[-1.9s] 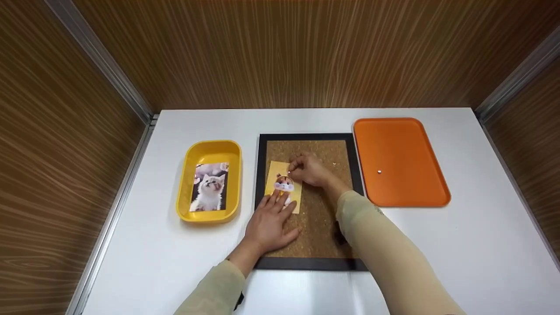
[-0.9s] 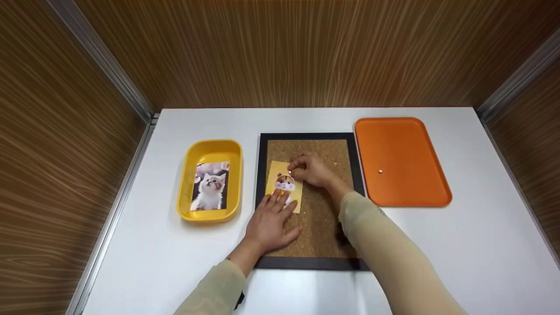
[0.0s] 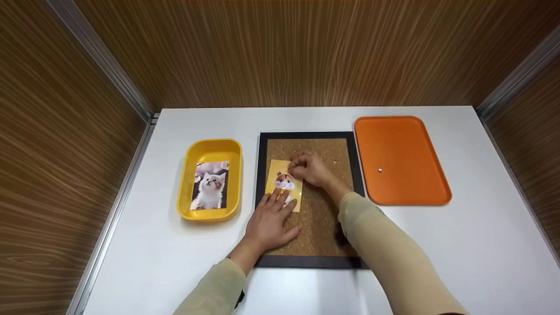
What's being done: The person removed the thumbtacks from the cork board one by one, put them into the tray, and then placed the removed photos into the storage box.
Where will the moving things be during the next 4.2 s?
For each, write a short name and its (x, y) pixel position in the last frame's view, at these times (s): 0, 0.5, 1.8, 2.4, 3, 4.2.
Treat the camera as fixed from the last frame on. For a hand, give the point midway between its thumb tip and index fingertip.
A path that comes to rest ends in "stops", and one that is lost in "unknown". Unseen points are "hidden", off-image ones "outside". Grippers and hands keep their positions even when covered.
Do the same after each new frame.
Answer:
silver thumbtack: (291, 170) (291, 168) (299, 164) (312, 158) (341, 147) (372, 158)
right hand: (295, 168) (295, 166) (305, 163) (317, 156) (345, 147) (391, 149)

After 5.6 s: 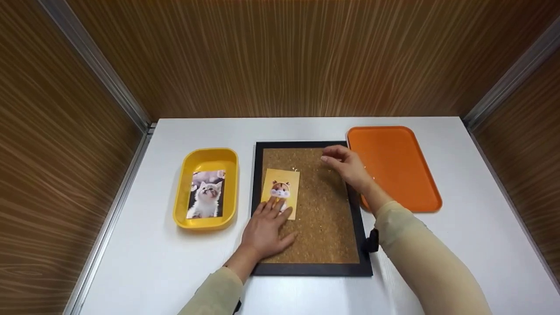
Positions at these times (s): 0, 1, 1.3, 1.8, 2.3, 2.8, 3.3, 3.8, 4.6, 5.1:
right hand: (328, 153) (306, 168) (302, 171) (300, 174) (301, 174) (301, 176) (298, 183) (300, 187) (302, 188) (304, 187)

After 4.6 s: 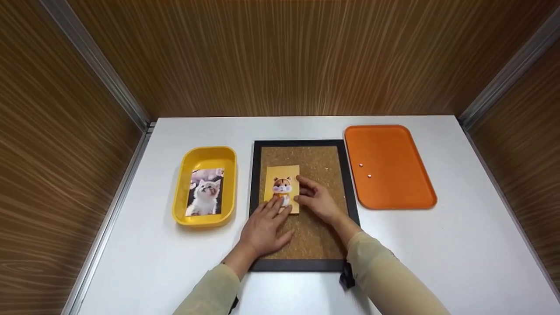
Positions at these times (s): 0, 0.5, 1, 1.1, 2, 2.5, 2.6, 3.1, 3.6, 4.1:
yellow hamster photo: (282, 189) (283, 188) (282, 187) (283, 188) (283, 186) (283, 183) (283, 183) (277, 171) (263, 163) (248, 156)
left hand: (297, 216) (296, 215) (271, 201) (264, 199) (206, 199) (199, 204) stops
right hand: (300, 185) (302, 184) (302, 184) (302, 183) (302, 183) (302, 181) (302, 180) (296, 169) (285, 160) (270, 153)

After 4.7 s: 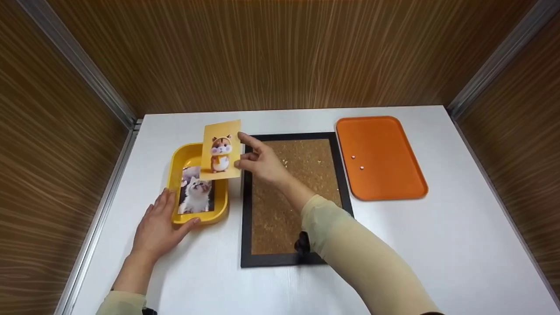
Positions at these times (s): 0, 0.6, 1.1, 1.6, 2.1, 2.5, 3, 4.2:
yellow hamster photo: (220, 151) (208, 156) (204, 166) (201, 172) (196, 176) (194, 176) (189, 185) (191, 185)
right hand: (242, 146) (227, 151) (222, 161) (220, 168) (214, 170) (212, 170) (206, 178) (204, 178)

